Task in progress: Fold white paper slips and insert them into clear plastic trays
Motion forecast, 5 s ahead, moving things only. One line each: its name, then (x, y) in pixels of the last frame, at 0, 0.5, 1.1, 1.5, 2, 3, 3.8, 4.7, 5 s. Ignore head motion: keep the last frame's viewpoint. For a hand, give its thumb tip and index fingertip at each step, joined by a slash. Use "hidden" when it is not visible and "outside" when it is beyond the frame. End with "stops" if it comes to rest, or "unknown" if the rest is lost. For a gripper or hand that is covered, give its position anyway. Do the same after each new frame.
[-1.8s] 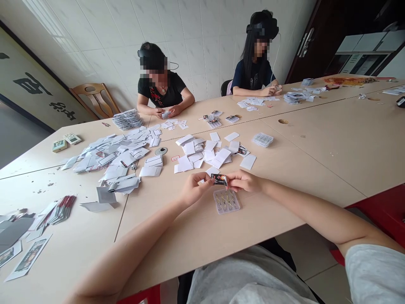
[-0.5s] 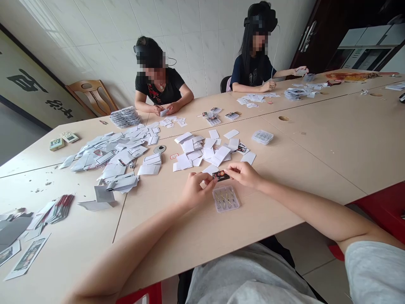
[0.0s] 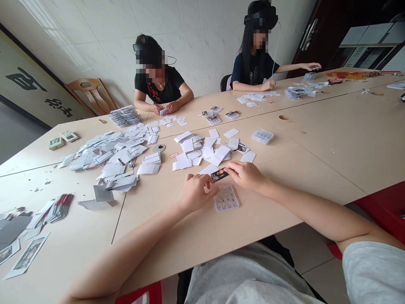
black printed label: (219, 175) (233, 164) (222, 174) (218, 175) (218, 177) stops
clear plastic tray: (226, 198) (224, 196) (218, 184) stops
left hand: (221, 188)/(213, 186) (224, 208)/(216, 189) (219, 194)/(211, 176) (218, 180)/(208, 187) (211, 181)/(209, 184) (212, 176)/(208, 183) stops
right hand: (227, 170)/(229, 174) (229, 164)/(233, 167) (223, 176)/(225, 180) (222, 179)/(227, 183) (222, 177)/(227, 181) (224, 173)/(231, 180) (225, 174)/(235, 179) stops

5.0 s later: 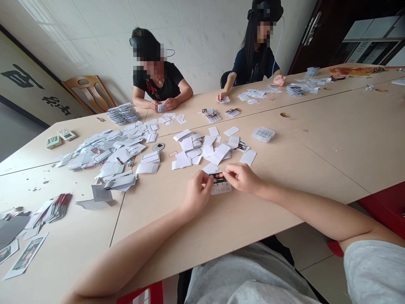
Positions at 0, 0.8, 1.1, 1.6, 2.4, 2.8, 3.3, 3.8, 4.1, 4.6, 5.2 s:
black printed label: (218, 178) (219, 178) (219, 178) (218, 176) (217, 175) (216, 175) (216, 175) (216, 172) (214, 169) (211, 167) (215, 172)
clear plastic tray: (220, 184) (220, 184) (220, 185) (219, 183) (218, 181) (217, 180) (217, 181) (217, 178) (216, 175) (213, 172) (213, 176)
left hand: (212, 177)/(207, 184) (212, 177)/(207, 185) (212, 177)/(207, 185) (211, 176)/(206, 183) (209, 175)/(205, 182) (208, 174)/(200, 183) (209, 170)/(206, 181) (213, 173)/(215, 178) (212, 173)/(213, 179) (211, 173)/(204, 184) (213, 180)/(208, 188)
right hand: (226, 174)/(236, 178) (226, 174)/(237, 178) (226, 174)/(237, 178) (224, 172)/(239, 177) (221, 186)/(217, 169) (221, 185)/(217, 169) (221, 185)/(219, 170) (222, 181)/(218, 165) (221, 180)/(219, 159) (221, 179)/(216, 159) (221, 172)/(223, 168)

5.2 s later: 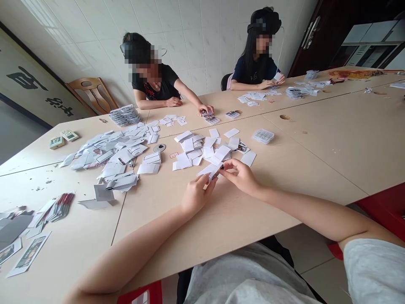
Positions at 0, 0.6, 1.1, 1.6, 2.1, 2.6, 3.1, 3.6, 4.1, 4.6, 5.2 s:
right hand: (221, 173)/(223, 168) (222, 174)/(222, 175) (222, 174)/(223, 175) (222, 175)/(224, 176) (222, 177)/(225, 179) (222, 179)/(227, 179) (223, 179)/(228, 180) (221, 176)/(229, 182) (222, 174)/(228, 181) (221, 176)/(231, 182) (224, 172)/(229, 178)

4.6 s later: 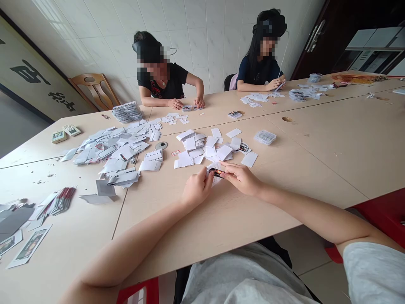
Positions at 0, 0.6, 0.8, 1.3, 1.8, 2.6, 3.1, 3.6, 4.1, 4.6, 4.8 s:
black printed label: (216, 172) (220, 172) (220, 173) (220, 174) (217, 171) (224, 180) (225, 181) (222, 193) (230, 145) hidden hidden
clear plastic tray: (216, 177) (220, 178) (221, 180) (221, 181) (220, 178) (224, 186) (223, 188) (221, 200) (225, 147) (258, 139) (263, 135)
left hand: (214, 173)/(205, 182) (214, 174)/(206, 183) (215, 175)/(211, 183) (217, 175)/(215, 184) (213, 171)/(214, 180) (221, 176)/(220, 187) (220, 178)/(220, 188) (224, 182)/(222, 194) (204, 163)/(216, 168) (215, 175)/(219, 175) (215, 175)/(219, 174)
right hand: (223, 175)/(233, 181) (226, 171)/(230, 177) (226, 170)/(229, 176) (225, 169)/(234, 178) (231, 160)/(237, 174) (229, 167)/(235, 190) (225, 190)/(230, 191) (223, 189)/(231, 199) (234, 157)/(231, 157) (253, 142)/(255, 133) (260, 144)/(269, 129)

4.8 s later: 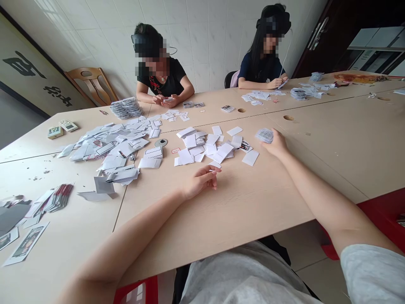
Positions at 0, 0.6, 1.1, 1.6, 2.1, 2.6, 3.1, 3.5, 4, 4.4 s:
clear plastic tray: (270, 131) (271, 130) (264, 129) (243, 158) (227, 183) (228, 181) (229, 180) (228, 180) (228, 180) (212, 165)
left hand: (216, 173)/(220, 172) (217, 174)/(220, 171) (218, 174)/(220, 172) (217, 173)/(219, 169) (220, 182)/(222, 176) (223, 191)/(231, 184) (222, 191)/(230, 184) (222, 190)/(231, 184) (223, 191)/(231, 184) (204, 171)/(211, 162)
right hand: (261, 143)/(270, 128) (274, 130)/(272, 130) (266, 133)/(268, 130) (248, 151)/(245, 147) (247, 151)/(246, 144) (245, 153)/(243, 145) (244, 153)/(244, 153) (246, 153)/(244, 155) (243, 155)/(243, 156) (246, 148)/(246, 150)

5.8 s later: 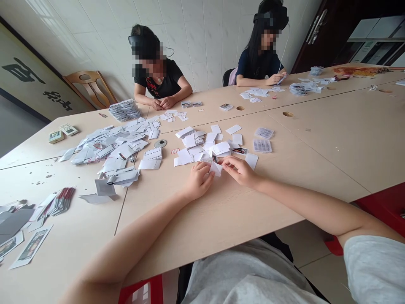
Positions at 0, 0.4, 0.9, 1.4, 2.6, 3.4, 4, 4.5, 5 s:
black label with white back: (216, 160) (217, 160) (220, 165) (226, 164) (229, 162) (229, 158) stops
left hand: (214, 173)/(213, 179) (214, 174)/(212, 179) (212, 173)/(213, 178) (211, 172)/(213, 179) (207, 172)/(214, 175) (206, 171)/(211, 174) (206, 170)/(208, 176) (206, 169)/(201, 177) (206, 170)/(202, 176)
right hand: (224, 167)/(223, 171) (225, 166)/(224, 170) (226, 163)/(227, 169) (230, 157)/(232, 162) (232, 154)/(234, 158) (233, 152)/(232, 156) (234, 152)/(233, 153) stops

